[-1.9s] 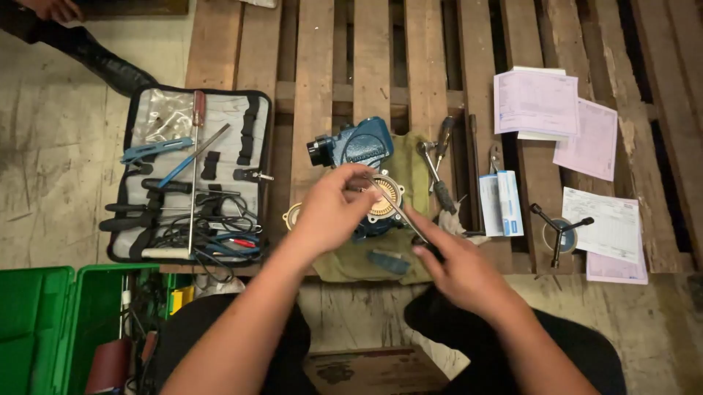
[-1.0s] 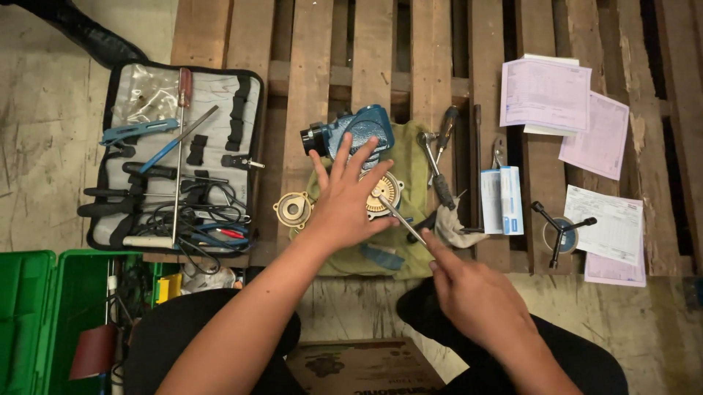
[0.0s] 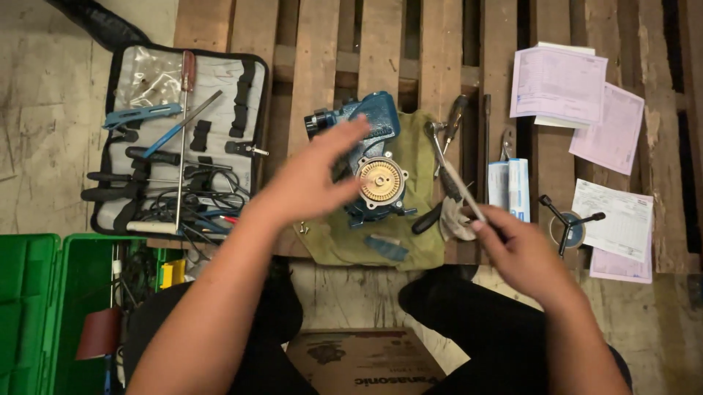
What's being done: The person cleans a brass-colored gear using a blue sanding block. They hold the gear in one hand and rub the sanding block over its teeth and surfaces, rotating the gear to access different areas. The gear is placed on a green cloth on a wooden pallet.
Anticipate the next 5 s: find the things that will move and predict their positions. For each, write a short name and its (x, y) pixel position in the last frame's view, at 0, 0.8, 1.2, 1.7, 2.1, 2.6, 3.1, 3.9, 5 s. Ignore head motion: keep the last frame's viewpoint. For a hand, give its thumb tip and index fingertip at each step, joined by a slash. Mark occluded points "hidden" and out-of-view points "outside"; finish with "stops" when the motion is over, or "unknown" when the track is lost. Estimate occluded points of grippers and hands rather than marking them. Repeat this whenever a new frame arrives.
brass gear: (380, 181) (380, 181) (380, 181) (380, 181) (375, 182) (403, 181) (353, 161) (356, 163) (351, 194)
long black-handled screwdriver: (479, 215) (479, 188) (482, 193) (405, 169) (362, 164) (374, 165) (485, 138) (399, 216) (390, 209)
left hand: (361, 186)/(372, 124) (296, 182)/(306, 182) (288, 185)/(295, 186) (334, 196)/(328, 192) (335, 204)/(324, 203) (361, 188)/(366, 143) (341, 158)/(338, 152) (345, 162)/(342, 159) (344, 175)/(343, 180)
right hand: (476, 231)/(468, 214) (480, 200)/(468, 191) (476, 199)/(463, 187) (388, 192)/(396, 175) (377, 189)/(385, 179) (408, 175)/(402, 162) (470, 158)/(472, 141) (383, 224)/(389, 220) (483, 180)/(477, 179)

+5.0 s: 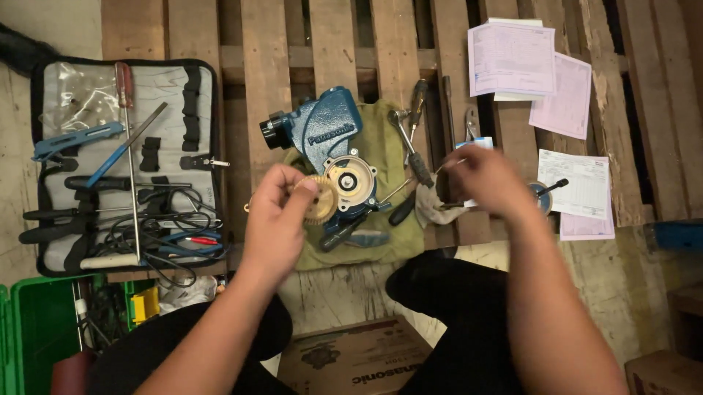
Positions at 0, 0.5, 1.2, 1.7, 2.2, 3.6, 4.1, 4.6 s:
brass gear: (317, 200) (305, 189) (341, 193) (276, 187) (147, 161) hidden hidden hidden
left hand: (307, 181)/(307, 187) (301, 183)/(300, 173) (320, 195)/(337, 161) (257, 164)/(282, 160) (127, 138)/(127, 113) (260, 215)/(257, 221) (289, 227)/(282, 223) (291, 224)/(284, 224)
right hand: (449, 167)/(444, 166) (427, 184)/(430, 185) (404, 160)/(402, 168) (440, 142)/(435, 147) (442, 166)/(450, 180) (479, 157)/(471, 163) (439, 220)/(441, 214) (378, 263)/(377, 234)

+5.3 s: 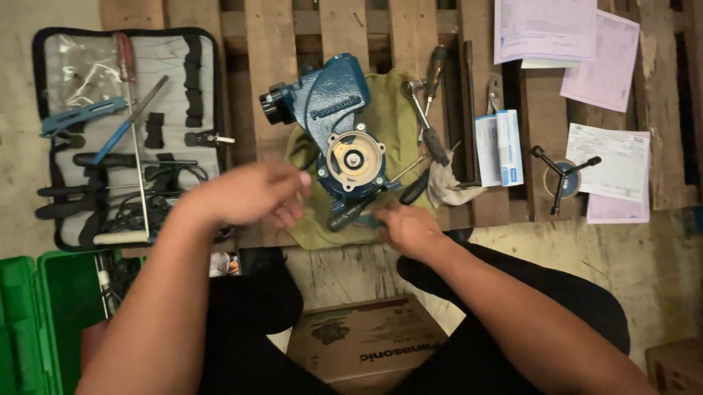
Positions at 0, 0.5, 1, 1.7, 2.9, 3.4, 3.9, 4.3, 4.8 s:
brass gear: hidden (318, 176) (385, 148) (356, 138) (364, 150) (362, 133) (374, 128) (381, 115) (380, 115)
blue sanding block: (369, 221) (454, 186) (426, 129) (388, 130) (388, 134) (413, 107) (398, 119) (409, 110) (409, 119)
left hand: (303, 173)/(306, 194) (281, 107)/(364, 110) (387, 113)/(366, 89) (311, 75)/(347, 90) (339, 85)/(357, 145) (325, 72)/(344, 125) (358, 94)/(374, 117) (378, 103)/(396, 100) (377, 108)/(391, 112)
right hand: (379, 231)/(379, 223) (455, 198)/(456, 193) (429, 126)/(455, 93) (379, 123)/(373, 132) (377, 127)/(373, 139) (409, 90)/(392, 107) (388, 104)/(385, 140) (402, 98)/(402, 132) (403, 99)/(404, 137)

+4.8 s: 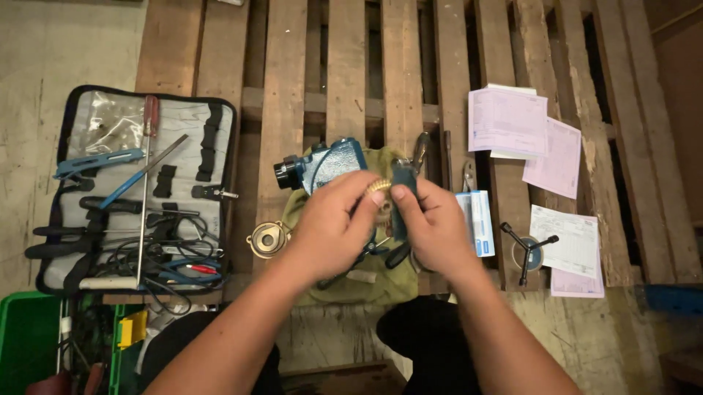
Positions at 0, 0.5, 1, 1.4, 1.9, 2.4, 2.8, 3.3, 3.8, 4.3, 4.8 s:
brass gear: (379, 194) (376, 201) (374, 195) (378, 187) (379, 184) (371, 192) (364, 177) (357, 196) (364, 184) (372, 180) (384, 187)
blue sanding block: (402, 197) (398, 201) (421, 178) (415, 186) (412, 187) (404, 188) (412, 183) (405, 190) (400, 211) (410, 192) (418, 197)
left hand: (378, 189)/(388, 192) (369, 186)/(380, 195) (364, 183)/(379, 186) (366, 182)/(376, 180) (356, 179)/(368, 175) (362, 199)/(370, 183) (350, 188)/(363, 173) (344, 170)/(362, 184) (342, 173)/(358, 149) (366, 180)/(377, 156) (373, 186)/(370, 169)
right hand: (398, 182)/(397, 212) (382, 190)/(386, 222) (422, 165)/(405, 193) (414, 172)/(407, 164) (412, 175)/(412, 172) (399, 183)/(401, 178) (413, 179)/(411, 174) (408, 191)/(401, 178) (385, 209)/(383, 184) (388, 184)/(408, 173) (398, 188)/(396, 171)

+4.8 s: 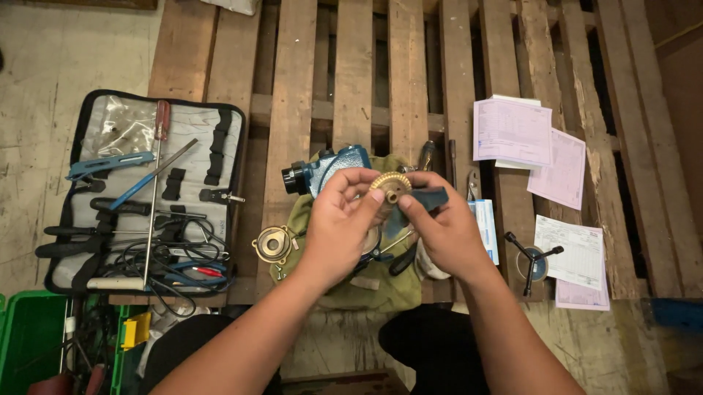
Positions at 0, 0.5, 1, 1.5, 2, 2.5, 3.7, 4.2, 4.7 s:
brass gear: (390, 193) (392, 195) (388, 194) (388, 201) (390, 201) (389, 204) (371, 185) (383, 191) (391, 195)
blue sanding block: (424, 203) (427, 192) (422, 194) (418, 186) (420, 186) (418, 189) (399, 188) (409, 182) (417, 174)
left hand: (379, 192)/(376, 175) (386, 200)/(388, 177) (379, 192)/(383, 169) (381, 199)/(388, 178) (383, 202)/(390, 178) (380, 198)/(392, 175) (360, 180)/(362, 163) (371, 184)/(371, 164) (386, 194)/(385, 170)
right hand: (404, 195)/(402, 177) (411, 187)/(405, 181) (406, 191)/(403, 180) (403, 179)/(406, 200) (403, 181)/(408, 200) (399, 189)/(406, 207) (397, 180)/(402, 180) (404, 183)/(398, 184) (412, 177)/(403, 189)

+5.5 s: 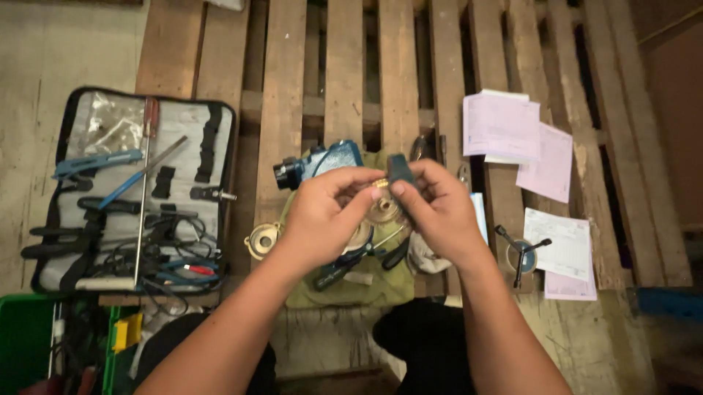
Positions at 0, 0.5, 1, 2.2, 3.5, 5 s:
brass gear: (382, 202) (382, 211) (381, 210) (379, 197) (369, 225) (361, 242)
blue sanding block: (400, 178) (393, 181) (400, 187) (398, 177) (391, 211) (373, 217)
left hand: (378, 188)/(383, 173) (376, 200)/(382, 184) (375, 195)/(383, 177) (369, 187)/(360, 164) (352, 206)/(363, 233) (350, 222)/(353, 234)
right hand: (394, 184)/(395, 178) (390, 187)/(390, 185) (391, 193)/(390, 189) (396, 172)/(389, 172) (385, 211)/(377, 226) (370, 224)/(369, 243)

